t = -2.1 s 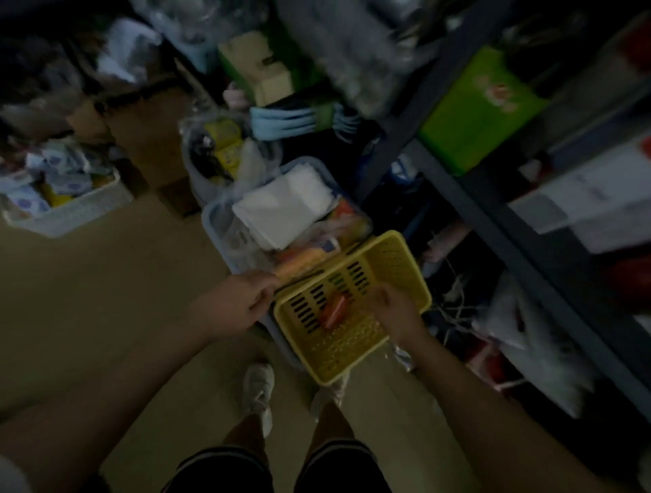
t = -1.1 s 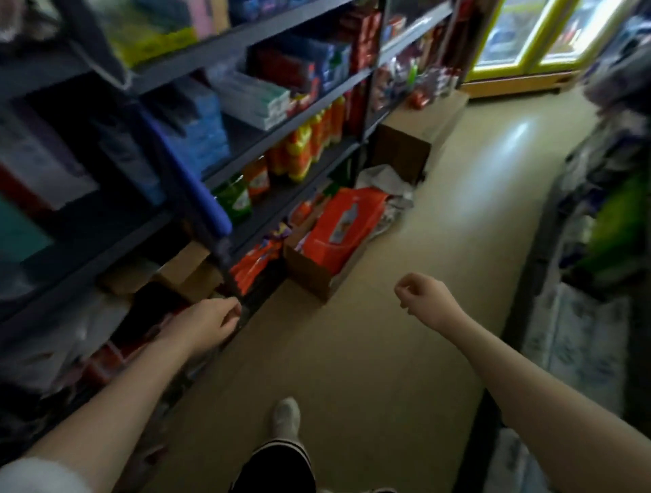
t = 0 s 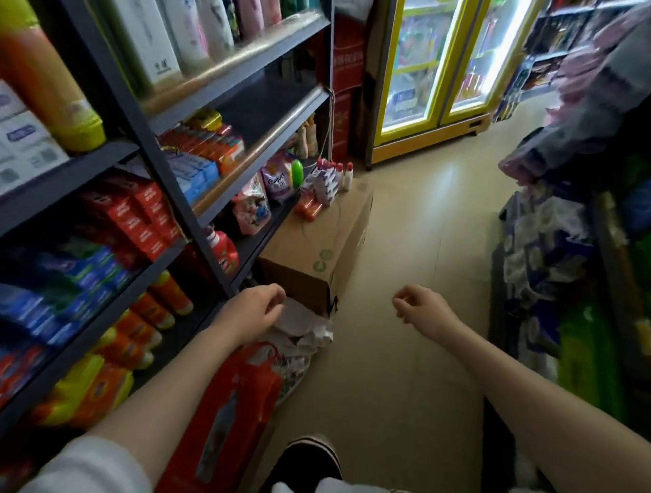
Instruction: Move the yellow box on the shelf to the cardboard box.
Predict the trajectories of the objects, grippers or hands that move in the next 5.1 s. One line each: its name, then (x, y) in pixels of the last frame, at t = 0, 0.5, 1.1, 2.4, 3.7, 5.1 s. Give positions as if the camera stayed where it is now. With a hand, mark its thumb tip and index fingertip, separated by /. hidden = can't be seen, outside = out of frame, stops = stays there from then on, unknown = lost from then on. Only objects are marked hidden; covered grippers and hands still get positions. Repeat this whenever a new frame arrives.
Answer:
pink soap package: hidden (222, 133) (222, 133) (233, 125) (339, 130) (323, 213)
left hand: (283, 301)/(286, 294) (283, 182)/(283, 180) (265, 137)/(256, 131) (253, 153)/(230, 135) (334, 126)/(338, 134) (297, 168)/(286, 168)
right hand: (395, 298)/(393, 301) (360, 173)/(360, 177) (299, 127)/(299, 131) (244, 124)/(237, 121) (338, 105)/(339, 112) (293, 138)/(293, 138)

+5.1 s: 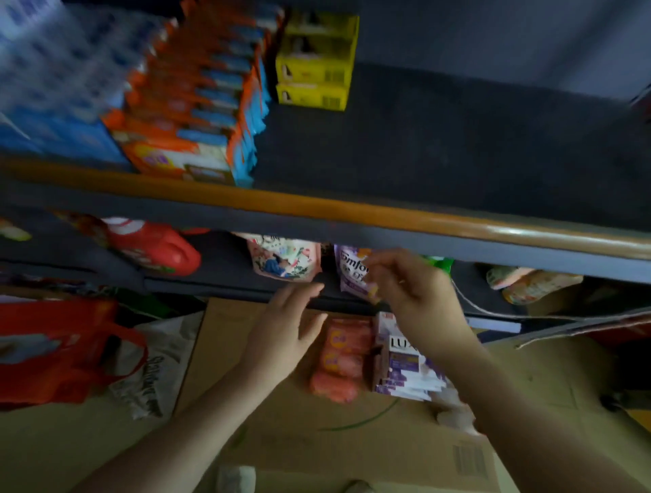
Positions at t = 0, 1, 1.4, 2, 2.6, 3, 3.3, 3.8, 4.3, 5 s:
yellow soap box: (314, 63) (303, 76) (303, 124) (331, 283) (350, 354) (378, 420) (400, 444) (392, 414) (393, 409) (393, 409)
yellow soap box: (311, 97) (311, 97) (311, 97) (311, 97) (311, 97) (311, 97) (311, 97) (311, 97) (311, 97) (297, 85)
left hand: (327, 309)/(321, 280) (263, 215)/(233, 122) (279, 179)/(244, 96) (302, 308)/(309, 253) (326, 344)/(343, 368) (362, 394)/(354, 384) (347, 417)/(346, 394) (329, 390)/(340, 387) (307, 241)/(293, 199) (253, 217)/(232, 118)
right hand: (374, 266)/(362, 269) (303, 118)/(338, 51) (298, 179)/(324, 101) (342, 307)/(359, 252) (399, 311)/(393, 315) (382, 425)/(379, 403) (400, 450)/(405, 449) (400, 428)/(403, 425) (363, 268)/(353, 268) (321, 117)/(319, 70)

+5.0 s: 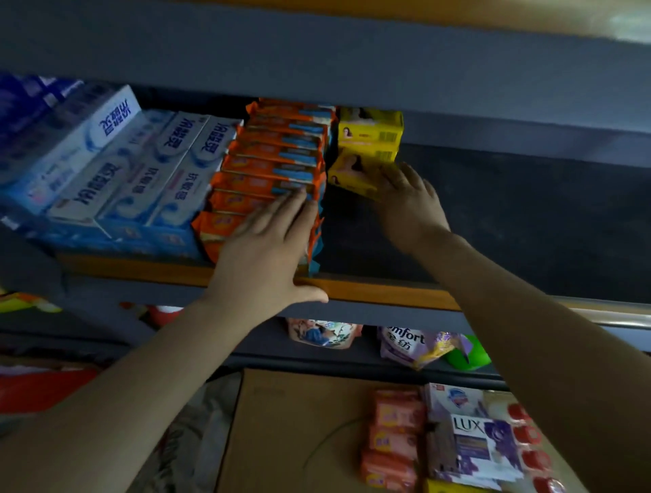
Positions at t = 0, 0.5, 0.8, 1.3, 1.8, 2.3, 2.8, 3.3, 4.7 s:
yellow soap box: (356, 173) (374, 210) (436, 249) (496, 417) outside outside outside outside outside
yellow soap box: (370, 125) (370, 125) (370, 125) (370, 125) (370, 125) (370, 125) (370, 125) (370, 125) (363, 197)
left hand: (323, 305)/(301, 209) (328, 296)/(306, 204) (407, 249)/(393, 238) (445, 435)/(448, 388) (452, 463)/(472, 487) outside (408, 479)/(419, 484) (371, 327)/(363, 273) (352, 232)/(321, 173)
right hand: (377, 199)/(373, 157) (360, 232)/(394, 197) (411, 307)/(439, 203) (489, 444)/(514, 393) (538, 449)/(513, 452) outside outside (465, 351)/(442, 333) (363, 228)/(379, 193)

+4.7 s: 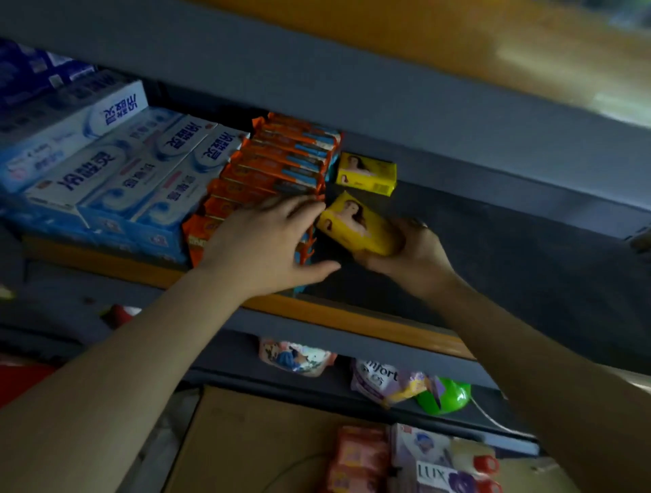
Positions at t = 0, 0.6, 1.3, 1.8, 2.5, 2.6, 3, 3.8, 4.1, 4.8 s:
yellow soap box: (359, 226) (415, 423) outside outside outside outside outside stops
yellow soap box: (366, 174) (366, 174) (366, 174) (366, 174) (366, 174) (366, 174) (366, 174) (364, 173) (365, 220) (399, 341)
left hand: (345, 258)/(321, 196) (402, 392)/(383, 361) outside/(404, 475) outside outside outside (407, 361)/(394, 304) (317, 284)/(301, 228) (318, 276)/(304, 229) (334, 278)/(320, 232)
right hand: (354, 255)/(373, 224) (393, 473)/(431, 365) outside outside outside outside (494, 416)/(499, 420) (365, 198)/(371, 161) (360, 226)/(374, 185) (390, 359)/(403, 296)

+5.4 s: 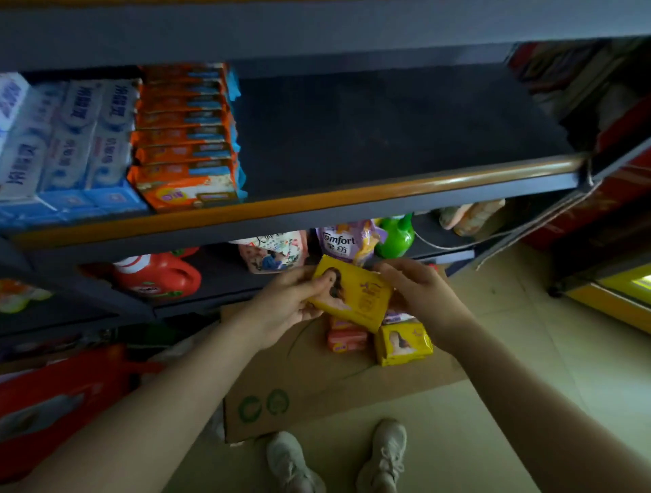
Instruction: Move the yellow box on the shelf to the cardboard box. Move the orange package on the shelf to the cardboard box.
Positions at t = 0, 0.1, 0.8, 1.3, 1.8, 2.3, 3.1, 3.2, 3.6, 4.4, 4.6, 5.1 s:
yellow soap box: (352, 293) (369, 300) (422, 323) (406, 341) (413, 337) (405, 342) stops
orange and blue soap package: (187, 186) (187, 186) (187, 186) (187, 186) (187, 186) (187, 186) (224, 191) (223, 190) (188, 207) (178, 300) (196, 321) (288, 352)
left hand: (334, 278)/(339, 275) (349, 292)/(351, 279) (410, 320)/(416, 323) (394, 331)/(394, 335) (394, 334)/(385, 334) (267, 300)/(252, 266) (139, 234)/(107, 166) (141, 234)/(107, 164) (149, 231)/(122, 159) (146, 293)/(188, 329) (156, 306)/(172, 333) (263, 355)/(259, 320)
right hand: (377, 266)/(369, 268) (392, 282)/(381, 285) (499, 302)/(456, 328) (467, 338)/(463, 343) (445, 331)/(438, 332) (361, 262)/(349, 263) (233, 201)/(231, 163) (228, 189)/(225, 154) (198, 237)/(204, 205) (173, 224)/(175, 269) (227, 245)/(227, 288) (301, 358)/(303, 317)

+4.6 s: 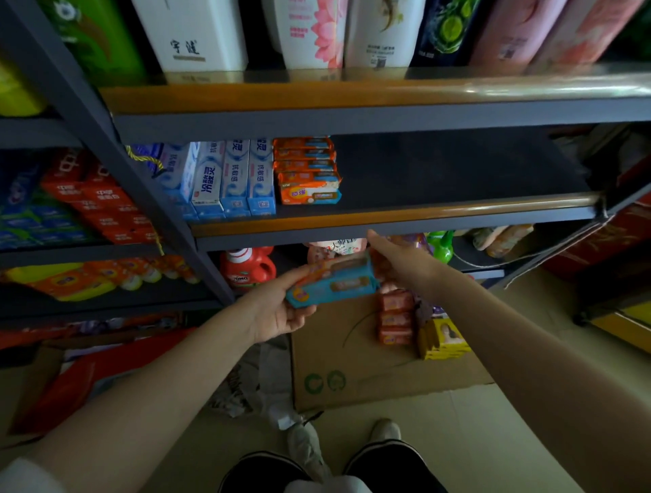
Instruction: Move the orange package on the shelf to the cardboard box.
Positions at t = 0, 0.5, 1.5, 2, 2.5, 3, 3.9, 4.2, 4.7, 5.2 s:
orange and blue soap package: (334, 282) (376, 318) (361, 310) (361, 308) (361, 308) (361, 308) (361, 308) (361, 308) (361, 308) hidden
orange and blue soap package: (309, 189) (309, 189) (309, 189) (309, 189) (304, 193) (302, 221) (314, 254) (325, 246) (355, 279) (364, 301)
left hand: (313, 269)/(319, 288) (361, 316)/(354, 294) (347, 309)/(341, 312) (295, 230)/(292, 212) (286, 230)/(267, 187) (290, 215)/(278, 198) (293, 251)/(303, 262) (291, 244)/(319, 275) (340, 272)/(346, 283) (357, 317)/(349, 289)
right hand: (363, 234)/(357, 261) (385, 322)/(383, 296) (383, 275)/(378, 275) (339, 194)/(328, 179) (318, 205)/(316, 181) (315, 232)/(311, 213) (340, 242)/(326, 201) (345, 232)/(344, 231) (379, 276)/(371, 262) (401, 283)/(394, 267)

